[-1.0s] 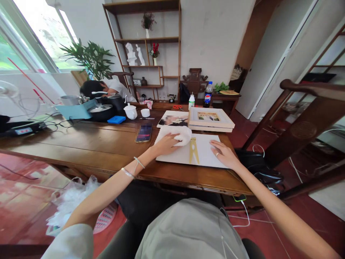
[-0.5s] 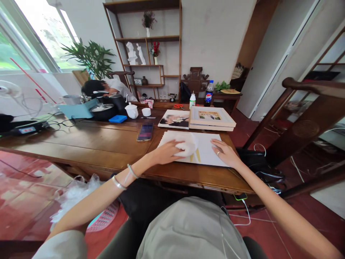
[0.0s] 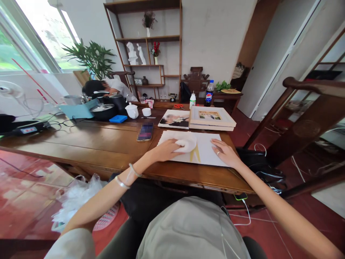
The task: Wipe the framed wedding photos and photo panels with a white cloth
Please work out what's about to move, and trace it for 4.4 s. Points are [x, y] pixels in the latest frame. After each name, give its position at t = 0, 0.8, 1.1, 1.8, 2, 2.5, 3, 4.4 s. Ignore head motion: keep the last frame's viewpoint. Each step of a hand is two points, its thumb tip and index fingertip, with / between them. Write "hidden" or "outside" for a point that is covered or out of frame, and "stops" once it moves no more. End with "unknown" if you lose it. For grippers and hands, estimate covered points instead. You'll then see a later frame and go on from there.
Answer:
white cloth: [182, 142] [192, 138] [195, 153] [210, 133] [213, 133] [198, 134] [206, 161] [200, 146]
left hand: [184, 154]/[184, 151] [197, 151]/[197, 148] [198, 172]/[199, 168] [218, 136]/[213, 134] [221, 136]/[215, 134] [206, 144]/[204, 142] [216, 181]/[212, 176] [206, 158]/[202, 154]

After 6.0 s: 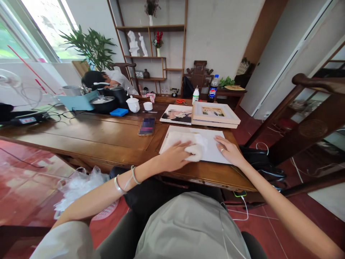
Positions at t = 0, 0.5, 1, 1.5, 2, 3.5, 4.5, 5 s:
white cloth: [185, 145] [182, 135] [179, 137] [182, 139] [181, 129] [194, 128] [212, 131] [205, 136]
left hand: [188, 160]/[193, 158] [180, 148]/[181, 146] [182, 147]/[182, 145] [182, 152]/[183, 151] [183, 138]/[180, 138] [202, 130]/[200, 124] [218, 137]/[213, 136] [209, 147]/[212, 145]

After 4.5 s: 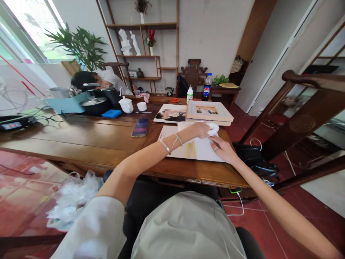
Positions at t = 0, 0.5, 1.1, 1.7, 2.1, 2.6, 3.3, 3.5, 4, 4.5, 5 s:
white cloth: [206, 129] [198, 135] [197, 134] [200, 156] [189, 131] [189, 149] [187, 151] [184, 144] [175, 132] [172, 138] [174, 133]
left hand: [211, 135]/[207, 134] [203, 146]/[206, 144] [204, 145]/[206, 140] [206, 172]/[205, 168] [196, 142]/[194, 138] [194, 171]/[192, 166] [191, 171]/[190, 166] [188, 162]/[189, 158] [178, 145]/[180, 142] [175, 152]/[176, 150] [176, 146]/[176, 145]

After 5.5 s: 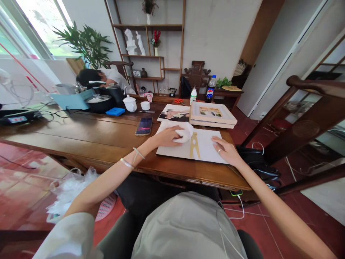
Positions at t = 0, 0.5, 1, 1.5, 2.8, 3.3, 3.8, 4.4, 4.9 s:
white cloth: [179, 131] [178, 142] [181, 128] [176, 149] [190, 127] [216, 131] [202, 133] [198, 145] [197, 151]
left hand: [182, 144]/[177, 143] [175, 156]/[175, 156] [182, 139]/[183, 135] [171, 165]/[176, 163] [197, 128]/[194, 123] [223, 135]/[217, 133] [207, 143]/[210, 139] [200, 158]/[202, 154] [204, 170]/[202, 166]
right hand: [214, 145]/[210, 140] [214, 146]/[209, 140] [214, 145]/[210, 140] [215, 146]/[210, 140] [215, 145]/[210, 140] [215, 145]/[211, 140] [217, 142]/[215, 133] [214, 146]/[209, 141] [214, 146]/[209, 140]

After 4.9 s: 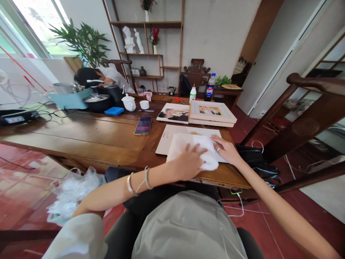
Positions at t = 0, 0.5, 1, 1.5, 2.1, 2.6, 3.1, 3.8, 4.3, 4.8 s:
white cloth: [196, 150] [191, 132] [188, 160] [181, 131] [176, 138] [175, 138] [178, 131] [176, 145] [180, 126] [176, 148]
left hand: [204, 169]/[201, 165] [195, 146]/[196, 140] [194, 184]/[195, 178] [184, 143]/[186, 140] [177, 150]/[181, 147] [176, 153]/[178, 151] [178, 143]/[179, 140] [173, 162]/[176, 161] [183, 132]/[177, 133] [175, 163]/[177, 164]

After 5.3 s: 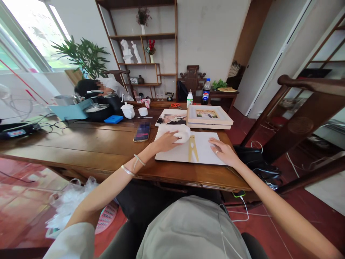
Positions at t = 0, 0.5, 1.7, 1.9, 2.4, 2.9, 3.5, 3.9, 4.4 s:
white cloth: [177, 133] [177, 144] [189, 134] [190, 145] [193, 136] [208, 131] [213, 132] [209, 141] [204, 155]
left hand: [180, 143]/[180, 141] [177, 157]/[180, 158] [193, 145]/[193, 142] [194, 157]/[196, 154] [190, 145]/[191, 142] [204, 136]/[211, 132] [212, 139]/[214, 137] unknown
right hand: [212, 147]/[207, 142] [212, 147]/[207, 142] [212, 147]/[207, 142] [212, 147]/[207, 142] [212, 147]/[207, 142] [212, 147]/[207, 142] [213, 147]/[207, 141] [212, 147]/[206, 141] [218, 140]/[212, 137]

